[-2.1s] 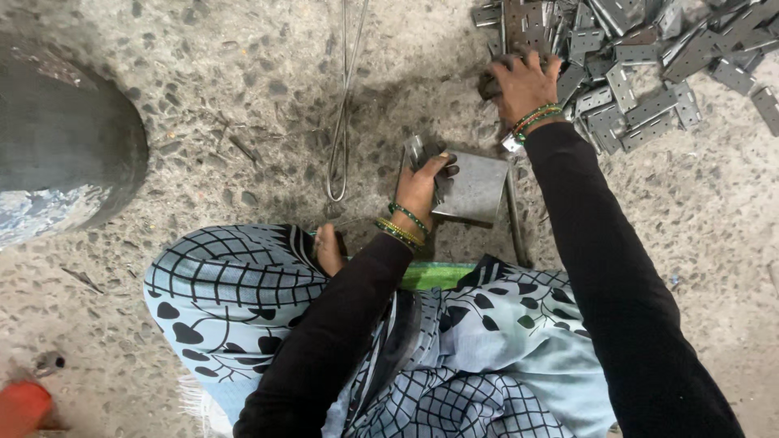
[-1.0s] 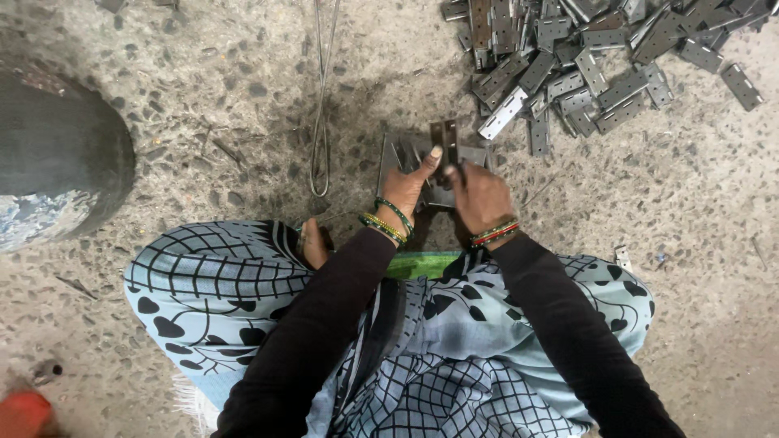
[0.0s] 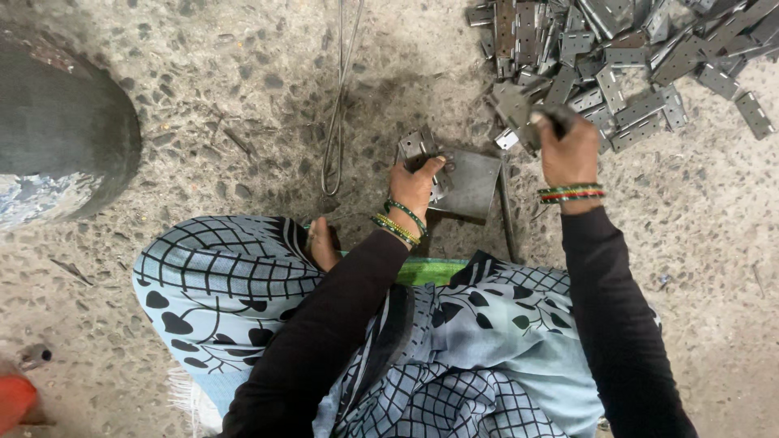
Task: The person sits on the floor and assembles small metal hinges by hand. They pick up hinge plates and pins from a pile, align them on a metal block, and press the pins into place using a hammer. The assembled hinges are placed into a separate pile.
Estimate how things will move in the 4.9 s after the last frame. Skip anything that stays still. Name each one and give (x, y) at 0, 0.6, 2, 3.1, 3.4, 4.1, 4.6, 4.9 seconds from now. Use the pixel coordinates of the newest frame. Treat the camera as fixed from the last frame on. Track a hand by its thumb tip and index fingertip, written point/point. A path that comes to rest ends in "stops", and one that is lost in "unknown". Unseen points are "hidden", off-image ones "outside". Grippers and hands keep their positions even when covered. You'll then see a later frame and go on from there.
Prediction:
stack of metal hinges: (419, 151) (420, 158) (431, 158) (424, 155) (425, 154) (422, 156) (430, 154) (432, 161)
dark metal hinge: (516, 113) (470, 171) hidden hidden hidden hidden hidden hidden
shiny metal hinge: (509, 136) (509, 136) (509, 136) (557, 124) (491, 164) (467, 162) (478, 145) (436, 172)
right hand: (539, 118)/(536, 115) (480, 196)/(492, 164) (500, 148)/(497, 131) (556, 126)/(548, 112) (491, 169)/(494, 170) (478, 174)/(482, 168) (493, 162)/(490, 149) (470, 159)/(463, 152)

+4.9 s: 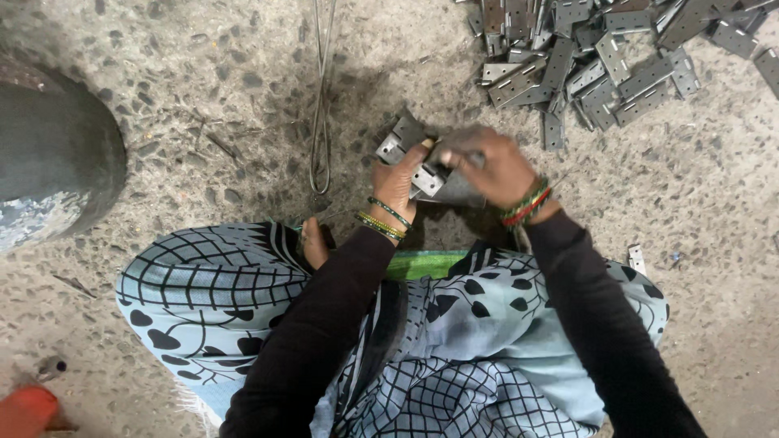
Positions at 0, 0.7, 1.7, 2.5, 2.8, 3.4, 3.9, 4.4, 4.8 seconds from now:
stack of metal hinges: (411, 152) (415, 158) (411, 153) (415, 159) (413, 159) (412, 151) (443, 158) (454, 161) (457, 157)
long steel bolt used as hammer: (498, 154) (498, 154) (498, 154) (498, 154) (498, 154) (498, 154) (495, 182) (479, 186) (606, 226)
grey metal hinge: (516, 83) (501, 95) (472, 164) (464, 148) (442, 151) hidden hidden hidden hidden
left hand: (429, 147)/(423, 141) (431, 150)/(421, 142) (422, 145)/(421, 144) (436, 149)/(420, 142) (436, 153)/(423, 147) (428, 151)/(422, 141) (464, 175)/(456, 141) (463, 177)/(464, 140) (463, 176)/(462, 140)
right hand: (450, 147)/(443, 140) (505, 117)/(515, 79) (490, 146)/(471, 165) (470, 152)/(471, 155) (460, 162)/(460, 160) (440, 187)/(441, 155) (497, 196)/(515, 190) (490, 195)/(478, 191) (566, 217)/(549, 188)

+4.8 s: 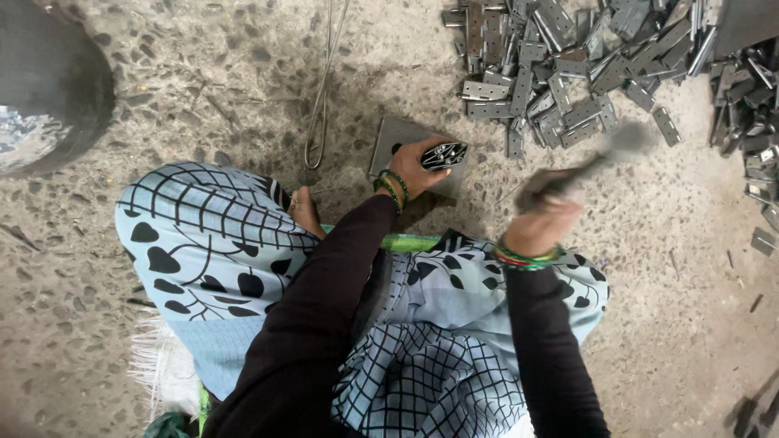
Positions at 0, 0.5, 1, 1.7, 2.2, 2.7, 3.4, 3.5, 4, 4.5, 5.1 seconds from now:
stack of metal hinges: (443, 156) (447, 156) (447, 156) (392, 63) hidden hidden hidden hidden hidden hidden hidden
long steel bolt used as hammer: (582, 170) (538, 150) (455, 166) (491, 184) (494, 142) stops
stack of metal hinges: hidden hidden hidden hidden hidden (560, 119) (500, 116) (472, 133) (442, 142) (418, 149) (418, 158)
grey metal hinge: hidden hidden hidden hidden hidden hidden hidden (529, 130) (529, 130) (529, 130) (521, 150)
left hand: (447, 172)/(449, 142) (450, 171)/(455, 145) (448, 174)/(449, 146) (389, 74)/(351, 46) (260, 96)/(246, 52) (427, 204)/(439, 176) (445, 174)/(430, 152) (450, 148)/(435, 131) (442, 130)/(434, 123) (413, 123)/(419, 132) (422, 138)/(423, 145)
right hand: (544, 184)/(530, 166) (534, 181)/(514, 175) (476, 182)/(478, 182) (481, 191)/(491, 194) (518, 159)/(530, 156) (548, 123)/(576, 117) (518, 134)/(507, 126) (497, 143)/(483, 137) (458, 147)/(444, 150) (464, 126)/(467, 137) (518, 147)/(536, 144)

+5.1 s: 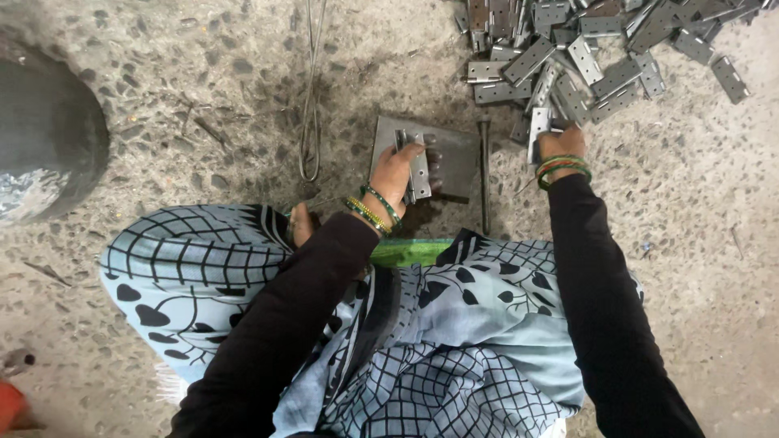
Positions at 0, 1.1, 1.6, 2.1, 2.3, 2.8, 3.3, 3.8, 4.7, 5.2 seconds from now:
stack of metal hinges: (415, 167) (402, 156) (405, 163) (402, 138) (408, 148) (396, 149) (396, 147) (399, 149) (394, 150) (393, 144)
grey metal hinge: (538, 134) (429, 153) (421, 139) hidden hidden hidden hidden hidden hidden hidden
grey metal hinge: (528, 61) (528, 61) (528, 61) (528, 64) (519, 99) (435, 145) hidden hidden hidden hidden
grey metal hinge: hidden hidden hidden hidden hidden (490, 113) (490, 113) (493, 110) (452, 147) (429, 145)
left hand: (417, 145)/(420, 150) (416, 147)/(408, 141) (409, 127)/(419, 135) (424, 143)/(425, 144) (429, 144)/(429, 146) (424, 148)/(418, 142) (416, 138)/(415, 133) (418, 146)/(416, 144) (422, 143)/(414, 140) (422, 149)/(410, 143)
right hand: (536, 129)/(558, 123) (443, 168)/(444, 153) (451, 155)/(445, 148) (514, 79)/(556, 62) (525, 103)/(537, 102) (456, 156)/(455, 139) (471, 138)/(466, 131) (494, 127)/(515, 120) (468, 146)/(466, 148) (447, 152)/(445, 149)

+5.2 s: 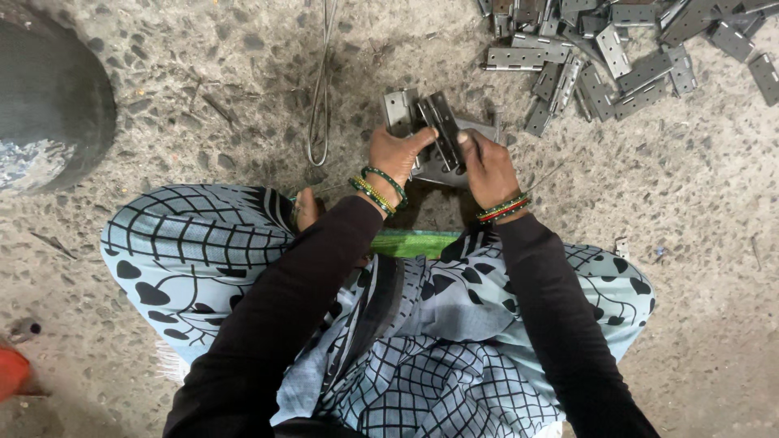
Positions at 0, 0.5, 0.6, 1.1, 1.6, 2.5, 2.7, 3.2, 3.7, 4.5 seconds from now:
grey metal hinge: (441, 129) (451, 114) (449, 106) hidden hidden hidden hidden hidden hidden hidden
grey metal hinge: (515, 58) (515, 58) (515, 58) (506, 56) (519, 74) (512, 114) stops
silver metal hinge: hidden hidden hidden hidden hidden hidden (559, 101) (491, 126) (459, 126) (466, 117)
left hand: (433, 132)/(421, 125) (432, 123)/(403, 124) (422, 114)/(405, 111) (428, 119)/(424, 115) (429, 126)/(423, 122) (436, 131)/(425, 119) (432, 131)/(422, 119) (432, 134)/(423, 122) (439, 137)/(419, 125) (437, 124)/(424, 114)
right hand: (459, 137)/(458, 133) (480, 114)/(471, 110) (467, 124)/(462, 112) (513, 72)/(525, 40) (526, 86)/(538, 58) (543, 121)/(561, 111) (591, 96)/(587, 100) (492, 137)/(482, 140) (470, 147)/(472, 138) (478, 134)/(472, 124)

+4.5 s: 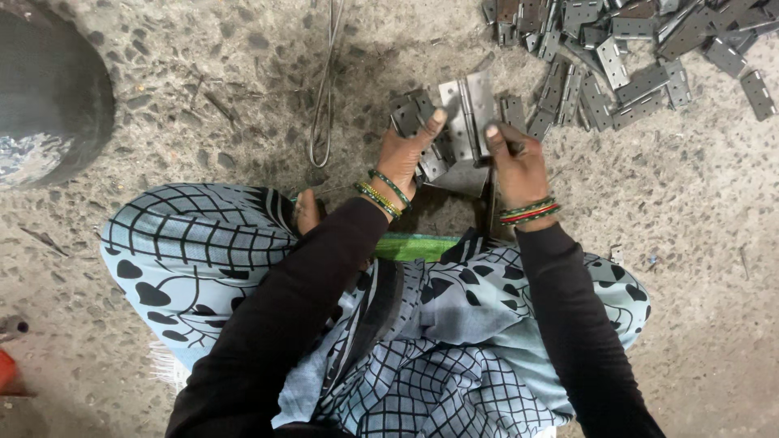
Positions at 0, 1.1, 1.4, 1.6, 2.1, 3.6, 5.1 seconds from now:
stack of metal hinges: (417, 128) (423, 121) (409, 112) (410, 119) (410, 129) (416, 118) (415, 125)
silver metal hinge: (469, 117) (434, 123) hidden hidden hidden hidden hidden
grey metal hinge: hidden (597, 64) (474, 127) (497, 111) (447, 128) hidden hidden
grey metal hinge: hidden hidden (576, 97) (576, 97) (576, 97) (559, 94) (440, 119)
left hand: (440, 123)/(425, 113) (430, 112)/(429, 99) (413, 102)/(408, 92) (415, 107)/(410, 95) (437, 126)/(417, 112) (414, 106)/(428, 99) (441, 127)/(428, 107)
right hand: (480, 134)/(474, 124) (603, 90)/(593, 87) (485, 134)/(481, 135) (494, 140)/(481, 139) (472, 145)/(475, 137) (575, 89)/(563, 91) (455, 151)/(464, 119)

